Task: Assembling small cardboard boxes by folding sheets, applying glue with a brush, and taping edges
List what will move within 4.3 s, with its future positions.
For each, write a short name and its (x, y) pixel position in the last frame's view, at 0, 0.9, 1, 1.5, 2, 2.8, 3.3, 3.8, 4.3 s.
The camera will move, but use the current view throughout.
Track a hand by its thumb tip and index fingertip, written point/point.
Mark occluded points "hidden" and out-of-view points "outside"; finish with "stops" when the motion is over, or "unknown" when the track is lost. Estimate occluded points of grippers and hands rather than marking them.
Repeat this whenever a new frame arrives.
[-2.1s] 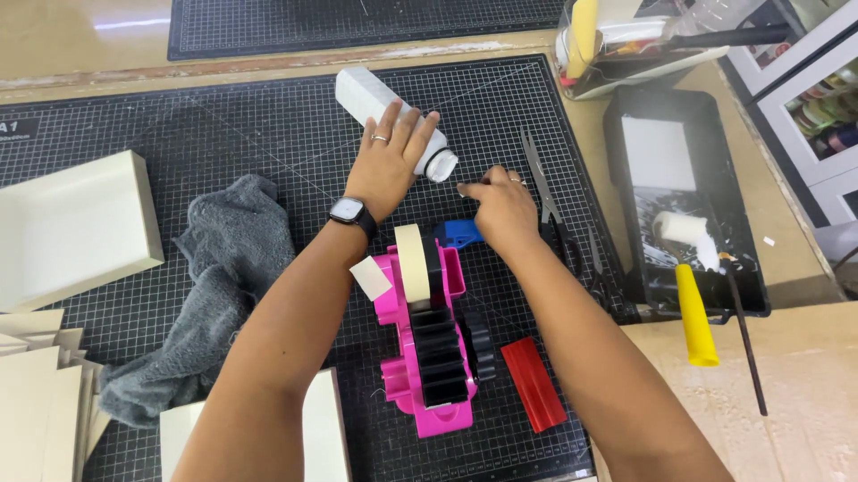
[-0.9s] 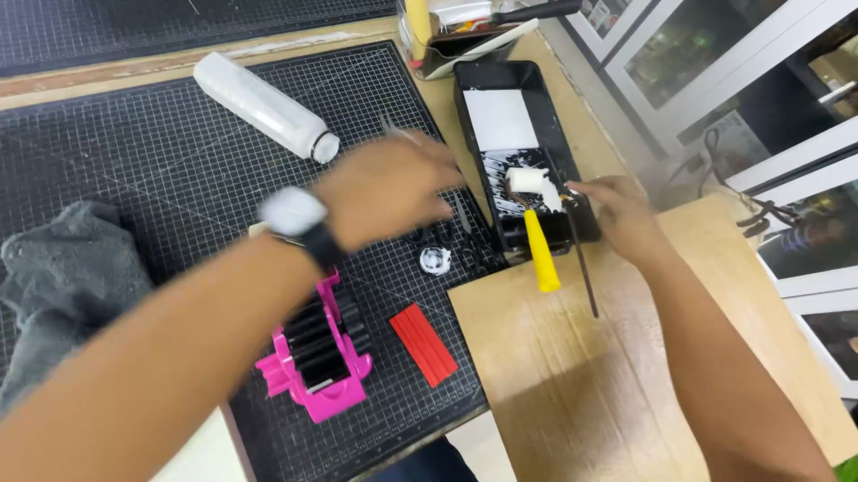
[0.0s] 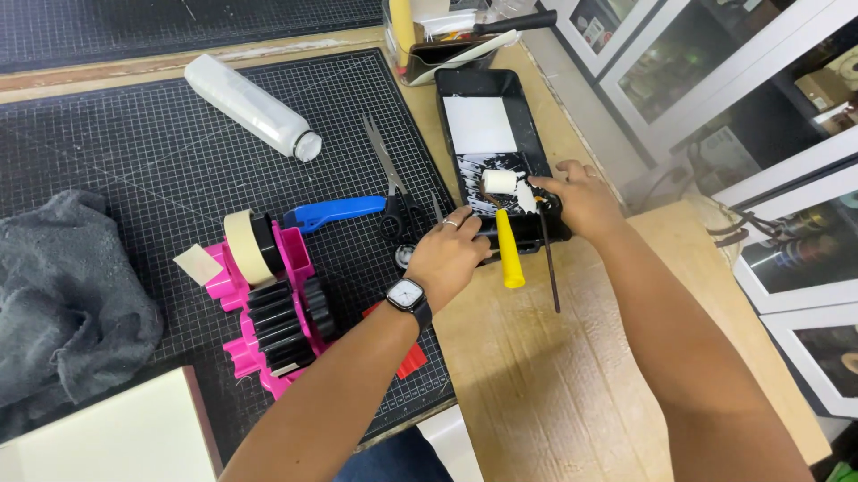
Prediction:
partly folded cardboard box: (114, 442) (114, 442) (114, 442) (114, 442) (114, 442) (114, 442) outside (137, 460) outside
left hand: (490, 253)/(479, 244) (496, 244)/(493, 241) (498, 247)/(496, 240) (495, 241)/(495, 239) (485, 247)/(491, 220) outside outside outside outside
right hand: (568, 201)/(532, 186) (554, 189)/(540, 164) (556, 189)/(542, 166) (564, 184)/(561, 175) (592, 260)/(603, 212) (85, 350)/(74, 325) (42, 355)/(51, 303) (288, 476)/(289, 451) outside

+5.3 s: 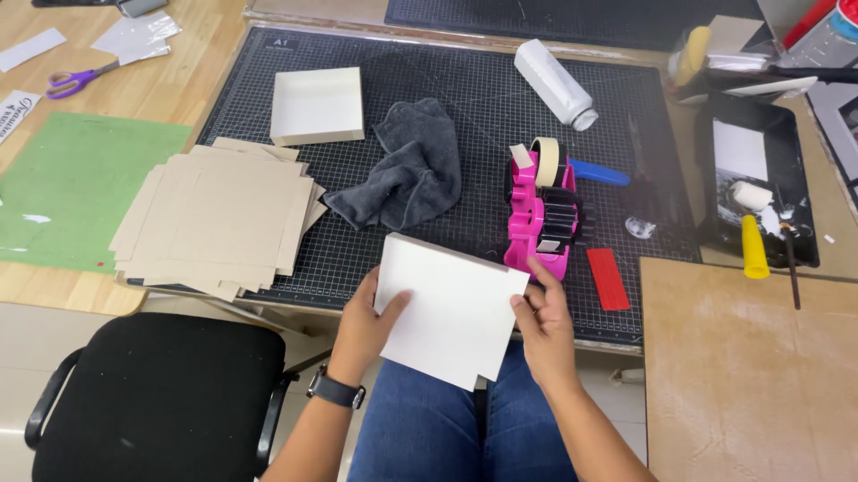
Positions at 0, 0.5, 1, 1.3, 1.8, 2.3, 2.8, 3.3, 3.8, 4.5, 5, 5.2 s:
partly folded cardboard box: (449, 311) (405, 277) (460, 255) (471, 250) (426, 262) (424, 260) (425, 260) (419, 264) (429, 265) stops
thin brown glue brush: (792, 262) (792, 262) (792, 262) (792, 262) (792, 262) outside (840, 260) (843, 259) outside (619, 363) (620, 364) (629, 356)
left hand: (415, 293)/(388, 268) (375, 260)/(323, 223) (503, 325)/(510, 240) (547, 317)/(539, 283) (520, 291)/(506, 254) (518, 284)/(504, 243) (515, 289)/(507, 253) (506, 302)/(504, 269) (508, 302)/(508, 275) (505, 298)/(520, 237) stops
right hand: (519, 300)/(535, 261) (422, 367)/(424, 331) (505, 318)/(516, 288) (517, 324)/(534, 283) (847, 329)/outside outside/(846, 253) (851, 261)/(837, 260) (850, 261)/(848, 262) outside (624, 378)/(608, 358) (623, 383)/(605, 360) (635, 372)/(617, 350)

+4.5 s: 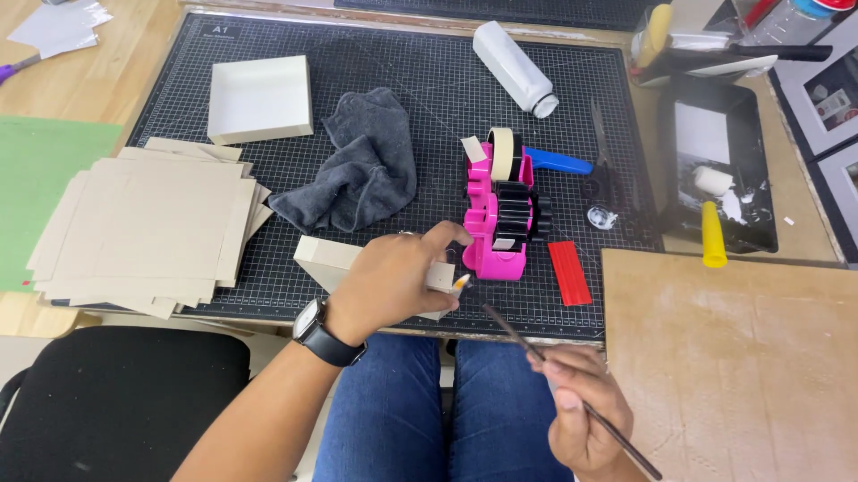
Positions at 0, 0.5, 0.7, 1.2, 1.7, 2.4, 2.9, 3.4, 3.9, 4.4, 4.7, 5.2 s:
thin brown glue brush: (559, 378) (559, 379) (568, 370) (576, 354) (588, 345) (562, 363) (640, 342) (786, 244) (765, 242) (751, 249) stops
left hand: (451, 305)/(463, 240) (450, 306)/(467, 235) (451, 307)/(467, 235) (452, 306)/(467, 232) (452, 305)/(469, 234) (452, 304)/(469, 232) (453, 302)/(471, 232) (452, 307)/(464, 237) (449, 308)/(463, 240) (448, 316)/(477, 246) (454, 339)/(494, 265) (456, 334)/(469, 247)
right hand: (566, 392)/(551, 370) (564, 397)/(547, 372) (577, 385)/(561, 361) (597, 364)/(581, 347) (608, 355)/(595, 339) (571, 383)/(556, 357) (649, 360)/(646, 344) (791, 246)/(794, 242) (758, 249)/(770, 241) (744, 304)/(690, 307) (454, 332)/(456, 295) (461, 327)/(465, 315)

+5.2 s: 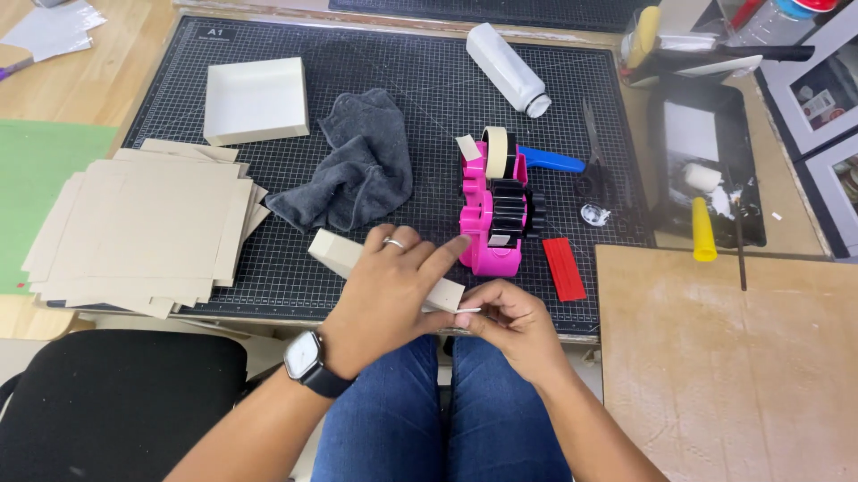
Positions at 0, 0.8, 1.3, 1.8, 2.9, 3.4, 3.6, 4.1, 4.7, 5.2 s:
partly folded cardboard box: (389, 272) (401, 244) (388, 236) (390, 232) (395, 233) stops
left hand: (454, 328)/(467, 241) (449, 314)/(447, 247) (426, 294)/(428, 253) (421, 290)/(436, 258) (427, 295)/(441, 258) (433, 294)/(447, 255) (434, 295)/(448, 256) (436, 290)/(452, 252) (435, 289)/(448, 258) (436, 290)/(448, 259)
right hand: (459, 321)/(463, 309) (444, 301)/(442, 294) (427, 292)/(421, 284) (422, 288)/(414, 283) (425, 290)/(418, 286) (433, 286)/(435, 265) (439, 284)/(441, 269) (440, 278)/(439, 269) (437, 279)/(434, 271) (438, 287)/(441, 270)

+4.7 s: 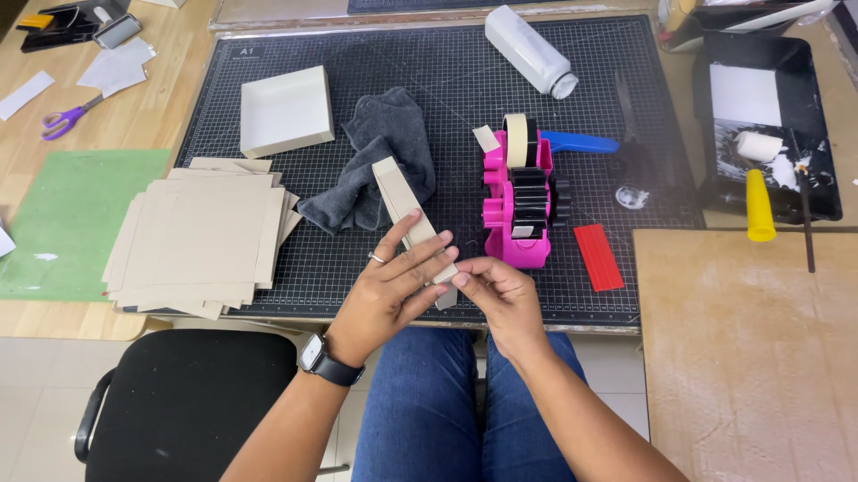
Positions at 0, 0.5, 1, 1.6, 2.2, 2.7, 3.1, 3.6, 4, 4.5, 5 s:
small strip of masking tape: hidden hidden hidden hidden hidden hidden hidden (512, 197) (452, 283) (445, 278) (441, 282)
left hand: (450, 285)/(461, 253) (452, 285)/(461, 254) (449, 292)/(458, 256) (445, 294)/(456, 257) (444, 293)/(455, 258) (443, 292)/(453, 259) (440, 291)/(450, 257) (441, 293)/(452, 258) (443, 292)/(440, 240) (440, 292)/(443, 244) (442, 292)/(456, 262)
right hand: (455, 274)/(452, 266) (457, 282)/(459, 264) (454, 292)/(457, 270) (455, 286)/(456, 272) (570, 222)/(588, 209) (567, 164)/(566, 167) (565, 145)/(580, 155) (524, 198)/(529, 198) (462, 286)/(480, 239) (455, 280)/(477, 243) (456, 280)/(478, 247)

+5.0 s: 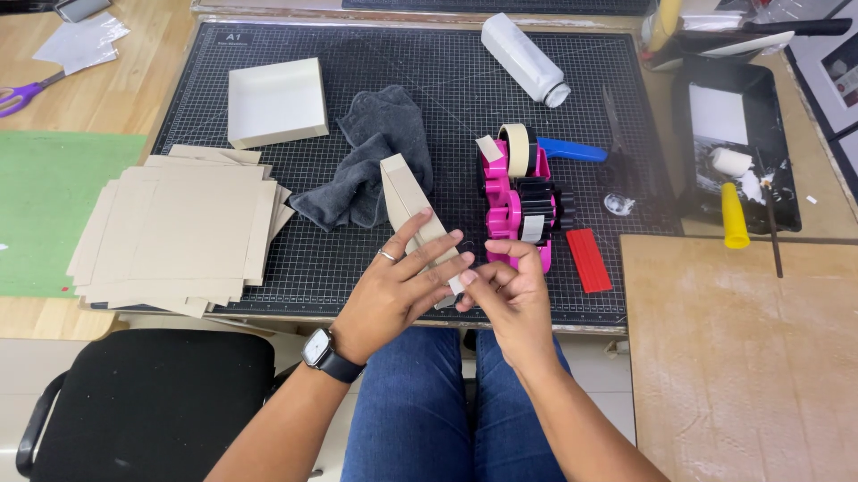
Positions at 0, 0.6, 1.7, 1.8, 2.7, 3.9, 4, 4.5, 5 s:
partly folded cardboard box: (421, 228) (420, 227) (419, 229) (419, 231) (426, 237) (433, 238) (431, 237) (434, 237) (415, 255)
red plastic scraper: (589, 260) (589, 260) (585, 255) (583, 253) (458, 248) (515, 269) (515, 269) (519, 242) (596, 261)
small strip of masking tape: (454, 278) (454, 278) (453, 269) (450, 271) (454, 270) (486, 250) (484, 248) (486, 247) (473, 266)
left hand: (457, 288)/(474, 258) (466, 312)/(469, 259) (470, 279)/(464, 246) (470, 286)/(460, 237) (416, 244)/(455, 217) (487, 282)/(499, 245) (487, 278)/(501, 241) (483, 278)/(500, 239) (426, 281)/(448, 245)
right hand: (468, 277)/(488, 244) (457, 282)/(481, 251) (581, 266)/(606, 259) (578, 266)/(605, 255) (487, 245)/(470, 234) (506, 280)/(517, 265) (505, 276)/(517, 262) (512, 252)/(528, 237) (589, 267)/(626, 243)

